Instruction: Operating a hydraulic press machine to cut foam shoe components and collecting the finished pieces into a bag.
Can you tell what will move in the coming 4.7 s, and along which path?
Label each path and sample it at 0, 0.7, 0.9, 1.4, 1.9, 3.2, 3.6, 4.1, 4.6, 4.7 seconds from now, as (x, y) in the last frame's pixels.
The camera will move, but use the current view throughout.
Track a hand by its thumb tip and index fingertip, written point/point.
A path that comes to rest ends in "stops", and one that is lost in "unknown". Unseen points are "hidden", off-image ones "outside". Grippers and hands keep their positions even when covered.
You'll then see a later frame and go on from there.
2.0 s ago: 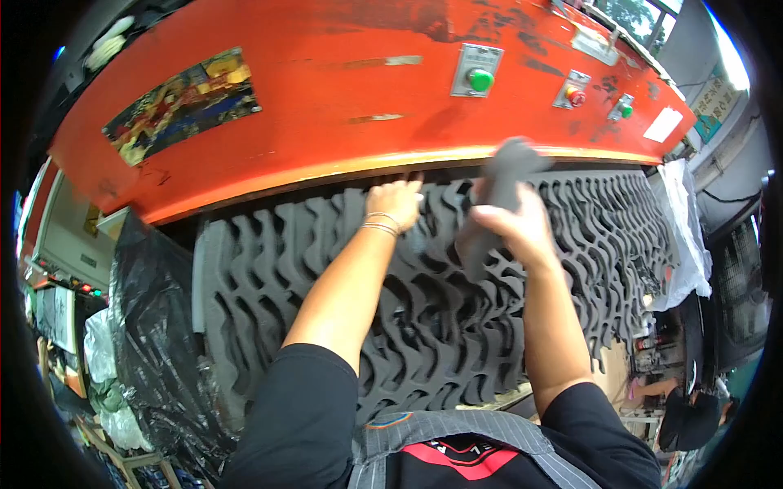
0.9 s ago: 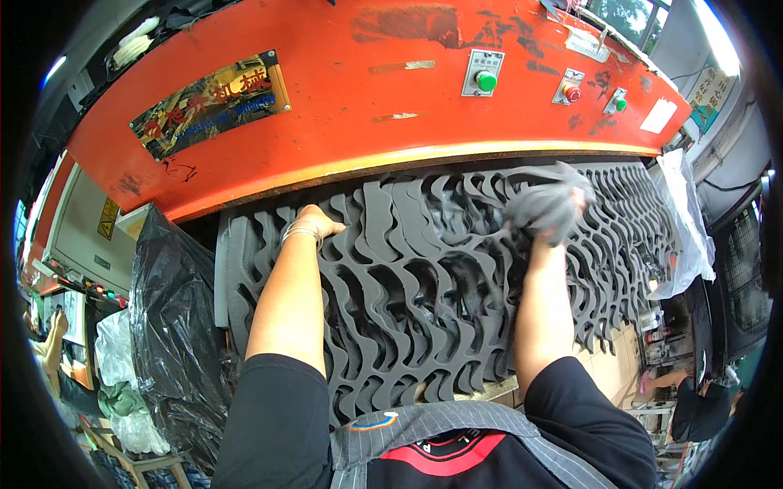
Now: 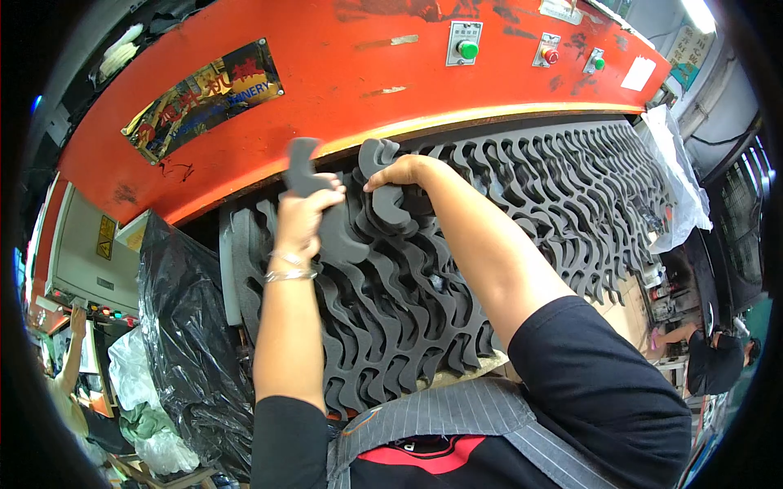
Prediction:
large bunch of gray foam pieces: (384, 189) (386, 192) (427, 185) (397, 191) (378, 196) (666, 261) (696, 373) (721, 308) (716, 211) (705, 191)
small bunch of gray foam pieces: hidden hidden hidden hidden (249, 282) (313, 189) (522, 109) (685, 159) hidden hidden
left hand: (338, 196)/(335, 181) (364, 200)/(357, 201) (379, 192)/(370, 192) (353, 196)/(342, 200) (260, 281)/(241, 256) (312, 207)/(297, 187) (527, 153)/(524, 111) (690, 156)/(689, 153) (682, 174)/(677, 171) (666, 172)/(662, 169)
right hand: (370, 192)/(388, 189) (377, 191)/(386, 196) (449, 165)/(446, 163) (361, 189)/(376, 178) (358, 199)/(391, 168) (686, 260)/(687, 235) (708, 380)/(714, 359) (725, 312)/(728, 302) (716, 206)/(716, 202) (704, 189)/(704, 185)

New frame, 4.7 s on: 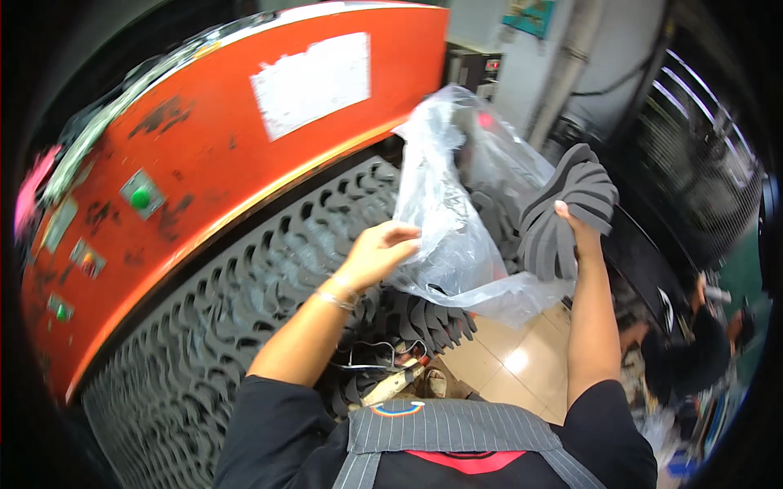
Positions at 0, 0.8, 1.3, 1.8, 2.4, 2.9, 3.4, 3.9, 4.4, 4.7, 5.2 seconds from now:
large gray die-cut foam sheet: (232, 330) (267, 345) (268, 343) (273, 345) (261, 346) (253, 366) (239, 370) (270, 348) (266, 381) (252, 385) (224, 389)
curved metal cutting die: (377, 357) (377, 357) (377, 357) (377, 357) (377, 357) (377, 357) (377, 357) (362, 365) (455, 386) (336, 388) (353, 401)
left hand: (416, 243)/(417, 233) (205, 294)/(198, 303) (211, 287)/(198, 292) (217, 312)/(212, 315) (275, 378)/(266, 373) (147, 367)/(146, 362) (150, 326)/(161, 326) (165, 345)/(170, 345) (172, 402)/(175, 398) (172, 364)/(179, 368) (164, 478)/(159, 485)
right hand: (559, 212)/(567, 195) (343, 219)/(342, 197) (348, 207)/(338, 192) (351, 217)/(345, 204) (391, 247)/(376, 234) (398, 241)/(380, 226) (418, 241)/(410, 225) (387, 379)/(379, 346) (475, 395)/(461, 367) (392, 380)/(351, 350) (356, 375)/(347, 349)

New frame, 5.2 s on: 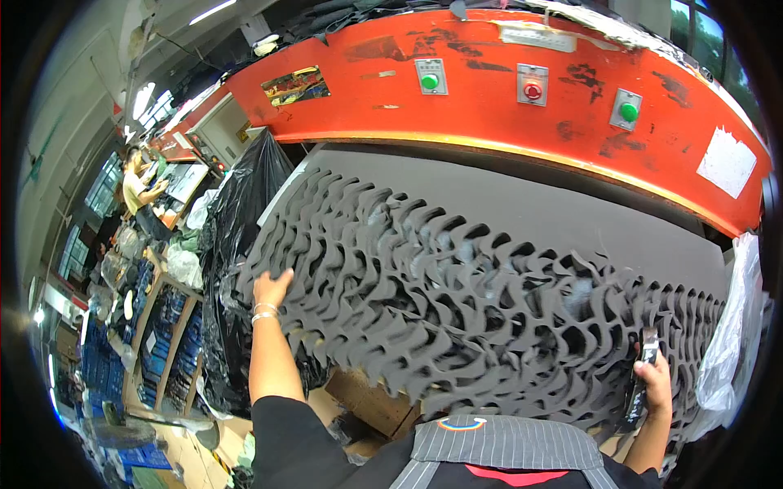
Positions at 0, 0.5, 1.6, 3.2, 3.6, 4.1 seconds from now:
large gray die-cut foam sheet: (471, 287) (457, 291) (470, 335) (363, 288) (360, 285) (376, 275)
curved metal cutting die: (641, 379) (607, 384) (600, 429) (302, 191) (310, 201) (317, 193)
left hand: (297, 272)/(273, 269) (316, 283)/(308, 275) (326, 273)/(320, 260) (312, 225)/(300, 200) (310, 222)/(301, 197) (313, 216)/(307, 192)
right hand: (637, 368)/(639, 347) (600, 377)/(608, 370) (584, 424)/(594, 414) (315, 216)/(329, 195) (339, 227)/(349, 192) (343, 214)/(347, 195)

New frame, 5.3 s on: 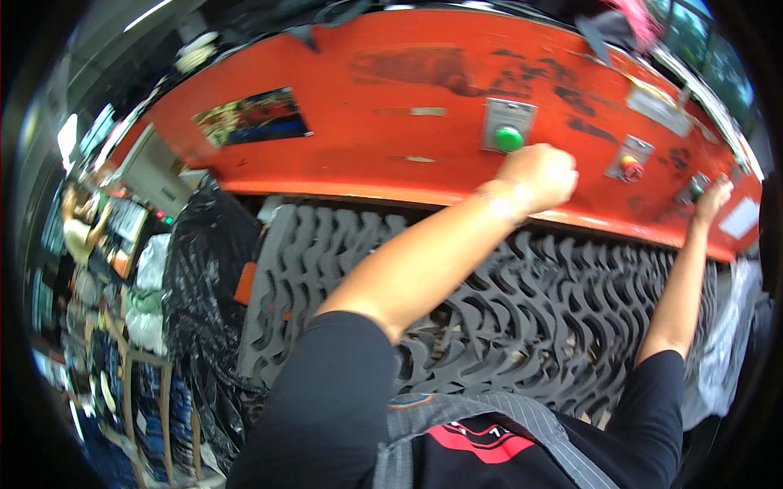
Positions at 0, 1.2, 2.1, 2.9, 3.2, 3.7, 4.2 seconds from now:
large gray die-cut foam sheet: (489, 306) (489, 294) (399, 265) stops
curved metal cutting die: hidden hidden (307, 218) (319, 190) (333, 174) (357, 174) (296, 236)
stack of curved gray foam pieces: hidden hidden hidden hidden (320, 191) (304, 208) hidden
left hand: (547, 177)/(539, 180) (371, 325)/(374, 307) (294, 225)/(290, 213) (299, 234)/(285, 218) (298, 230)/(285, 211) (277, 194)/(272, 191) (304, 249)/(294, 215)
right hand: (700, 166)/(700, 167) (458, 335)/(446, 319) (344, 242)/(338, 225) (333, 178)/(326, 176) (374, 182)/(362, 172) (384, 206)/(377, 179) (337, 284)/(321, 266)

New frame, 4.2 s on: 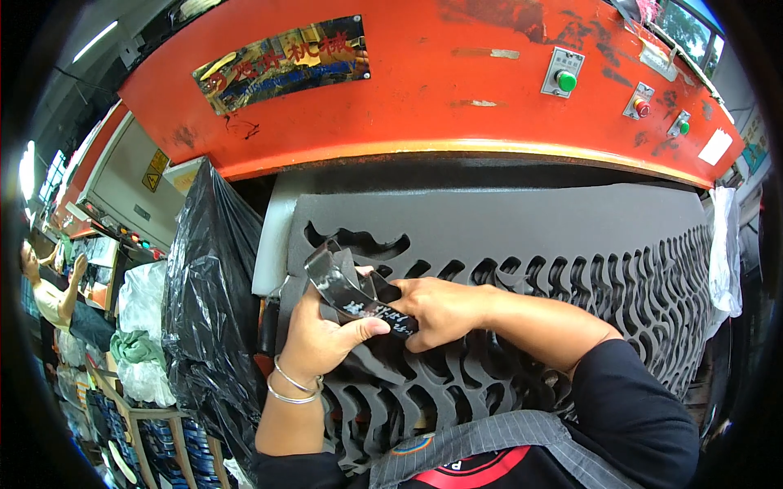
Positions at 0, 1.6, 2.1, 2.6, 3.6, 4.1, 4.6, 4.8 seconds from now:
large gray die-cut foam sheet: (502, 281) (502, 281) (502, 281) (502, 281) (502, 281) (542, 255) (530, 277) (530, 277)
curved metal cutting die: (357, 293) (350, 174) (350, 174) (350, 174) (350, 174) (350, 174) (353, 183) (352, 190)
stack of curved gray foam pieces: hidden (397, 240) (594, 134) (610, 233) (739, 227) hidden hidden hidden
left hand: (382, 323)/(354, 270) (408, 215)/(407, 195) (602, 108)/(598, 102) (610, 200)/(605, 196) (525, 292)/(505, 287) (548, 317)/(539, 311) (361, 212)/(348, 200) (345, 212)/(323, 194)
right hand: (411, 341)/(387, 320) (638, 121)/(651, 102) (691, 109)/(690, 122) (601, 316)/(631, 193) (745, 240)/(744, 253) (630, 160)/(625, 146) (384, 188)/(380, 175) (382, 210)/(383, 192)

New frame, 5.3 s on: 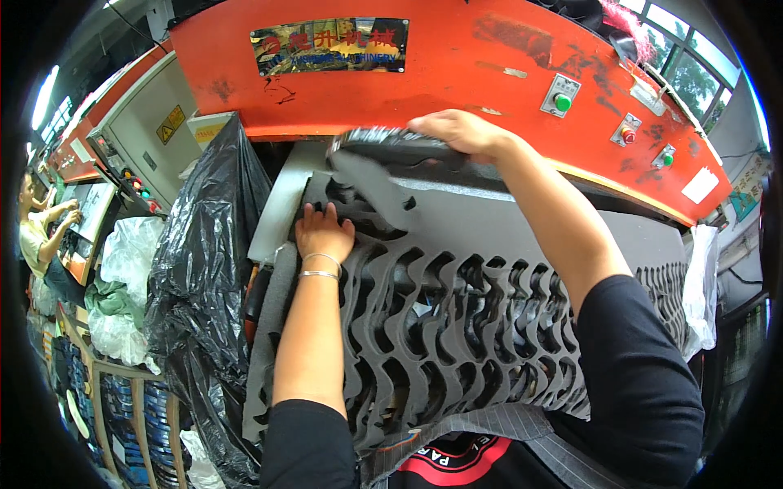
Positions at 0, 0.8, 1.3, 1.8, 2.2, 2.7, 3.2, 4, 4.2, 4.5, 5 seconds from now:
large gray die-cut foam sheet: (477, 300) (477, 300) (477, 300) (477, 300) (477, 300) (477, 300) (477, 300) (477, 300) (511, 307) (565, 265) (565, 265)
curved metal cutting die: (398, 147) (461, 298) (573, 258) (554, 239) (552, 227) (548, 217) (487, 209) (461, 215) (465, 209) hidden hidden
stack of curved gray foam pieces: (373, 186) (468, 287) (391, 281) (394, 264) (412, 260) (423, 250) (389, 261) (400, 260) (394, 239) (540, 189) (577, 190)
left hand: (345, 220)/(327, 203) (472, 343)/(467, 278) (410, 276)/(408, 277) (417, 255)/(413, 250) (431, 244)/(428, 241) (440, 230)/(439, 230) (411, 265)/(404, 239) (416, 264)/(405, 208) (412, 244)/(401, 212) (555, 199)/(546, 182) (591, 184)/(583, 174)
right hand: (413, 121)/(408, 139) (475, 363)/(466, 328) (562, 266)/(552, 279) (541, 232)/(535, 240) (537, 227)/(532, 235) (533, 222)/(528, 229) (503, 243)/(512, 233) (490, 236)/(496, 200) (498, 233)/(505, 194) (666, 172)/(674, 170) (634, 206)/(626, 189)

